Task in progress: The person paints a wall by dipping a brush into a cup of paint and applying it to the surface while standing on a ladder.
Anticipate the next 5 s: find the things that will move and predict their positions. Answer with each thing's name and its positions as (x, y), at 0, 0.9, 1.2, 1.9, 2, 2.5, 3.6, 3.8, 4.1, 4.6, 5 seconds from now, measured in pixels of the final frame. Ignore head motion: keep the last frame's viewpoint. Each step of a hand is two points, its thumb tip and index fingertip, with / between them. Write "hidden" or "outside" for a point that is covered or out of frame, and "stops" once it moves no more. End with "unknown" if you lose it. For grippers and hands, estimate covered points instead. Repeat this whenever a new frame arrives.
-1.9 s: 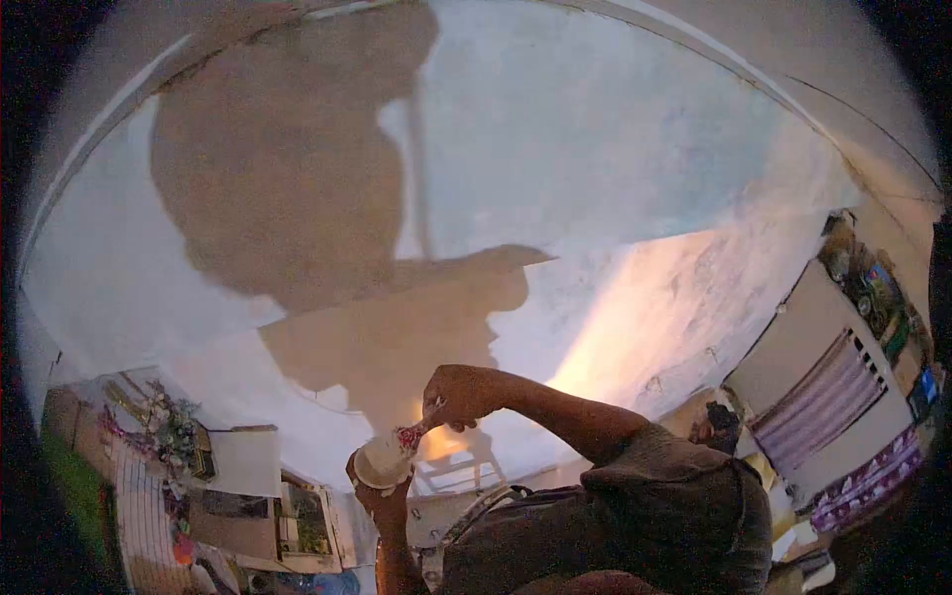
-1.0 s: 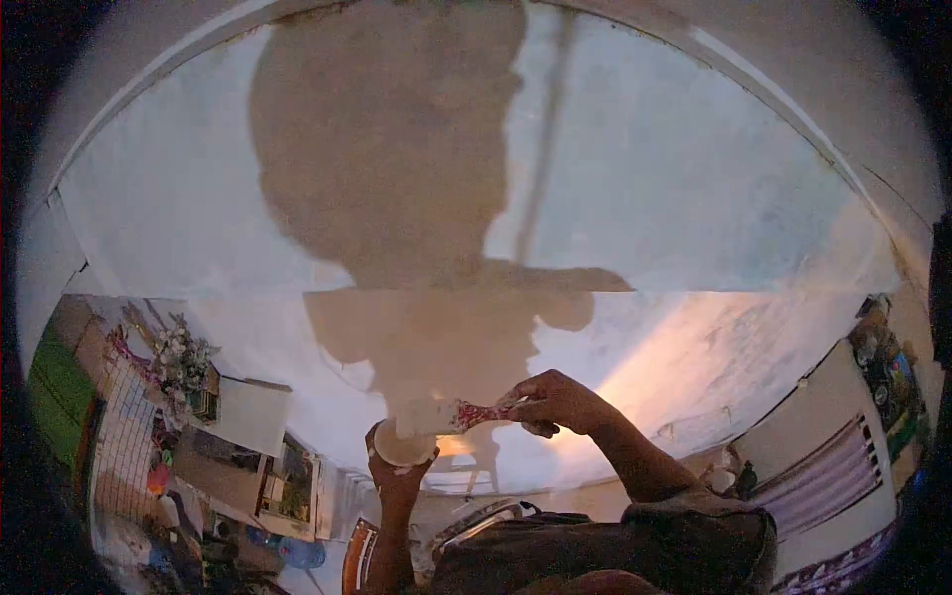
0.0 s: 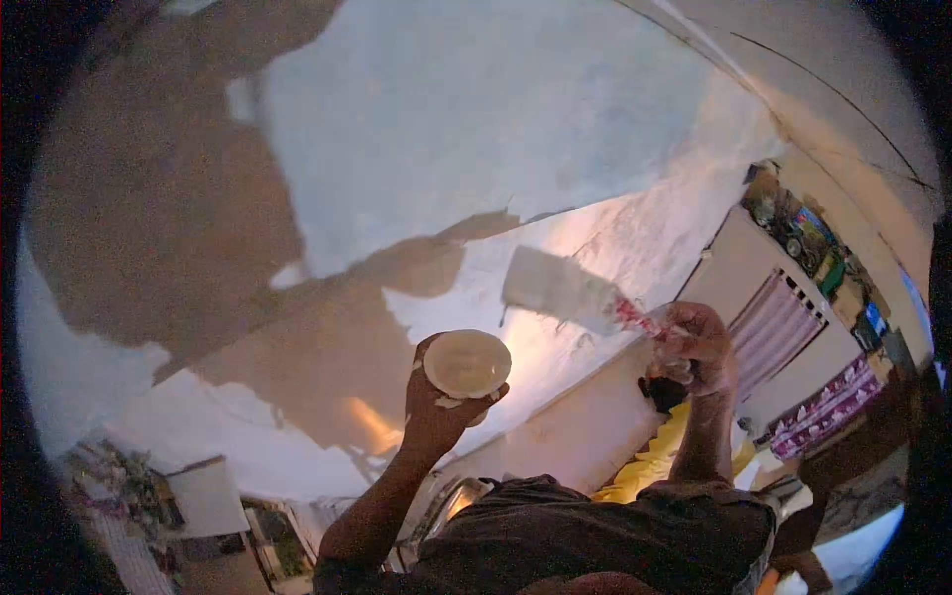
white plastic paint cup: (467, 366) (472, 366) (458, 377) (441, 384) (439, 387) (425, 393) (411, 405) (408, 406) (410, 406) (410, 408) (397, 424)
red-handled paintbrush: (613, 308) (742, 147) (728, 126) (718, 85) (740, 98) (746, 113) outside hidden hidden (752, 30) outside
left hand: (498, 396)/(452, 348) (502, 390)/(469, 346) (486, 401)/(450, 359) (472, 409)/(433, 365) (473, 411)/(432, 367) (454, 412)/(416, 375) (454, 418)/(398, 383) (450, 417)/(394, 387) (460, 413)/(396, 385) (449, 416)/(387, 390) (441, 427)/(373, 411)
right hand: (664, 349)/(649, 329) (760, 185)/(753, 179) (746, 173)/(737, 167) (755, 150)/(739, 147) (770, 150)/(758, 150) (758, 145)/(751, 142) outside outside unknown

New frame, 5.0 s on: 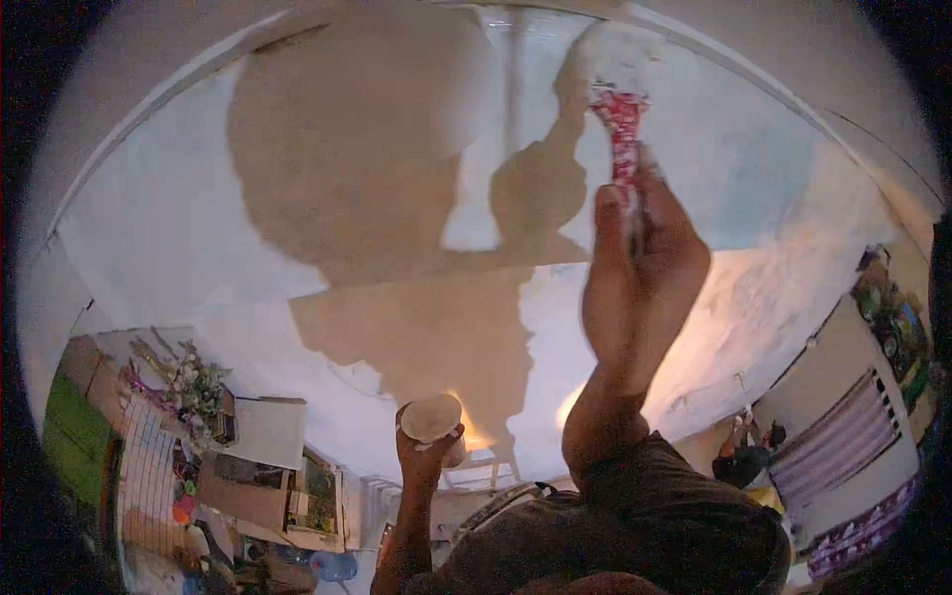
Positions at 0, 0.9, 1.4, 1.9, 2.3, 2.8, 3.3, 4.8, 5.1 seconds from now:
white plastic paint cup: (433, 419) (420, 442) (373, 465) (339, 487) (329, 486) (318, 508) (310, 522) (315, 576) (318, 589)
red-handled paintbrush: (620, 113) (631, 114) (212, 200) (183, 211) (394, 171) (149, 236) (168, 226) (158, 249) (103, 267)
left hand: (459, 431)/(422, 406) (453, 446)/(413, 429) (399, 465)/(362, 454) (364, 484)/(330, 477) (352, 484)/(322, 477) (343, 503)/(312, 497) (328, 516)/(307, 514) (327, 568)/(308, 576) (330, 580)/(312, 589)
right hand: (615, 193)/(630, 156) (650, 190)/(647, 160) (222, 270)/(231, 235) (210, 259)/(215, 227) (387, 248)/(408, 209) (162, 298)/(163, 263) (190, 270)/(192, 247) (162, 300)/(167, 268) (106, 321)/(112, 282)

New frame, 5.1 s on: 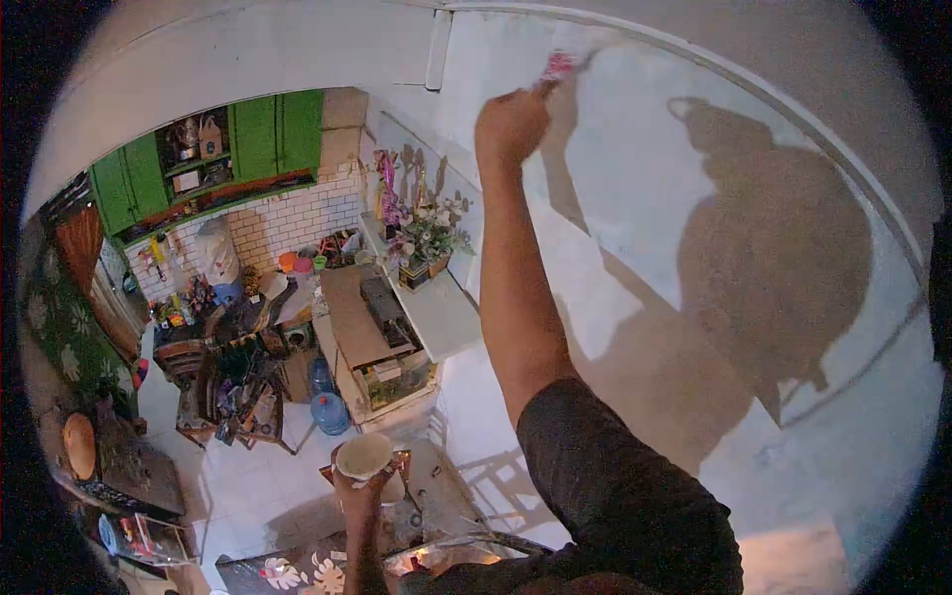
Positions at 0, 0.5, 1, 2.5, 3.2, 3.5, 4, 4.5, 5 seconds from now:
white plastic paint cup: (364, 457) (342, 454) (428, 447) (464, 446) (438, 439) (430, 431) (427, 431) (424, 426) (415, 419)
red-handled paintbrush: (558, 67) (431, 197) (494, 415) (492, 438) (498, 420) (505, 400) (505, 401) (499, 398) (488, 387)
left hand: (389, 466)/(357, 448) (372, 465)/(334, 442) (448, 459)/(416, 424) (483, 457)/(459, 433) (463, 454)/(428, 425) (459, 445)/(416, 412) (457, 446)/(410, 411) (446, 441)/(413, 409) (446, 439)/(401, 405)
right hand: (512, 98)/(548, 86) (452, 209)/(455, 224) (531, 413)/(530, 412) (488, 438)/(487, 435) (528, 402)/(521, 410) (549, 383)/(529, 391) (556, 384)/(542, 399) (540, 386)/(517, 394) (531, 377)/(502, 385)

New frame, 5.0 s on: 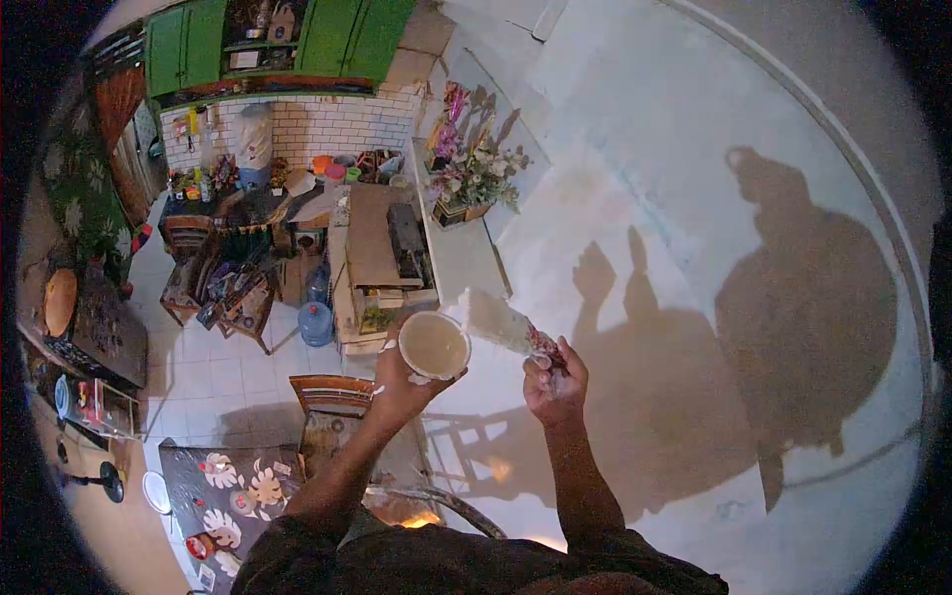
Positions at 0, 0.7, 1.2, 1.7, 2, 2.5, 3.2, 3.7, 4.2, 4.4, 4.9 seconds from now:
white plastic paint cup: (433, 345) (426, 341) (421, 335) (428, 336) (454, 347) (495, 364) (475, 352) (433, 304) (413, 253) (406, 242) (407, 215)
red-handled paintbrush: (521, 335) (515, 329) (509, 329) (517, 328) (540, 349) (587, 383) (564, 357) (518, 322) (473, 285) (459, 276) (486, 176)
left hand: (459, 376)/(422, 325) (452, 369)/(417, 318) (448, 359)/(418, 320) (452, 363)/(418, 312) (476, 375)/(448, 320) (516, 396)/(490, 346) (501, 384)/(476, 330) (463, 334)/(431, 286) (439, 282)/(408, 239) (435, 269)/(406, 227) (435, 237)/(411, 205)
right hand: (567, 338)/(537, 336) (557, 332)/(527, 328) (559, 335)/(534, 334) (567, 340)/(549, 338) (588, 361)/(567, 357) (629, 404)/(612, 398) (612, 374)/(596, 368) (555, 342)/(545, 328) (481, 333)/(486, 309) (464, 336)/(461, 312) (503, 227)/(502, 206)

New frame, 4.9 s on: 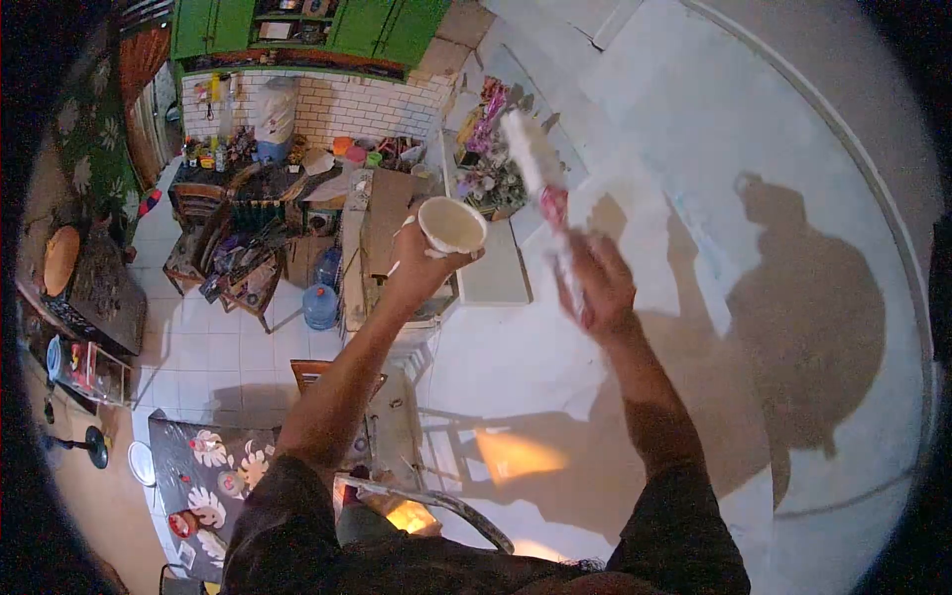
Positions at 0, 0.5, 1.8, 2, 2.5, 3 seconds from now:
white plastic paint cup: (451, 228) (379, 319) (324, 431) stops
red-handled paintbrush: (550, 201) (613, 69) (627, 55) (653, 26) (602, 89) (660, 57)
left hand: (480, 256)/(455, 216) (400, 338)/(370, 299) (344, 451)/(296, 419) (345, 457)/(300, 423) (342, 461)/(291, 431) (343, 464)/(289, 427)
right hand: (561, 259)/(566, 239) (603, 80)/(605, 74) (621, 42)/(629, 31) (636, 27)/(642, 13) (595, 87)/(603, 75) (652, 51)/(658, 49)

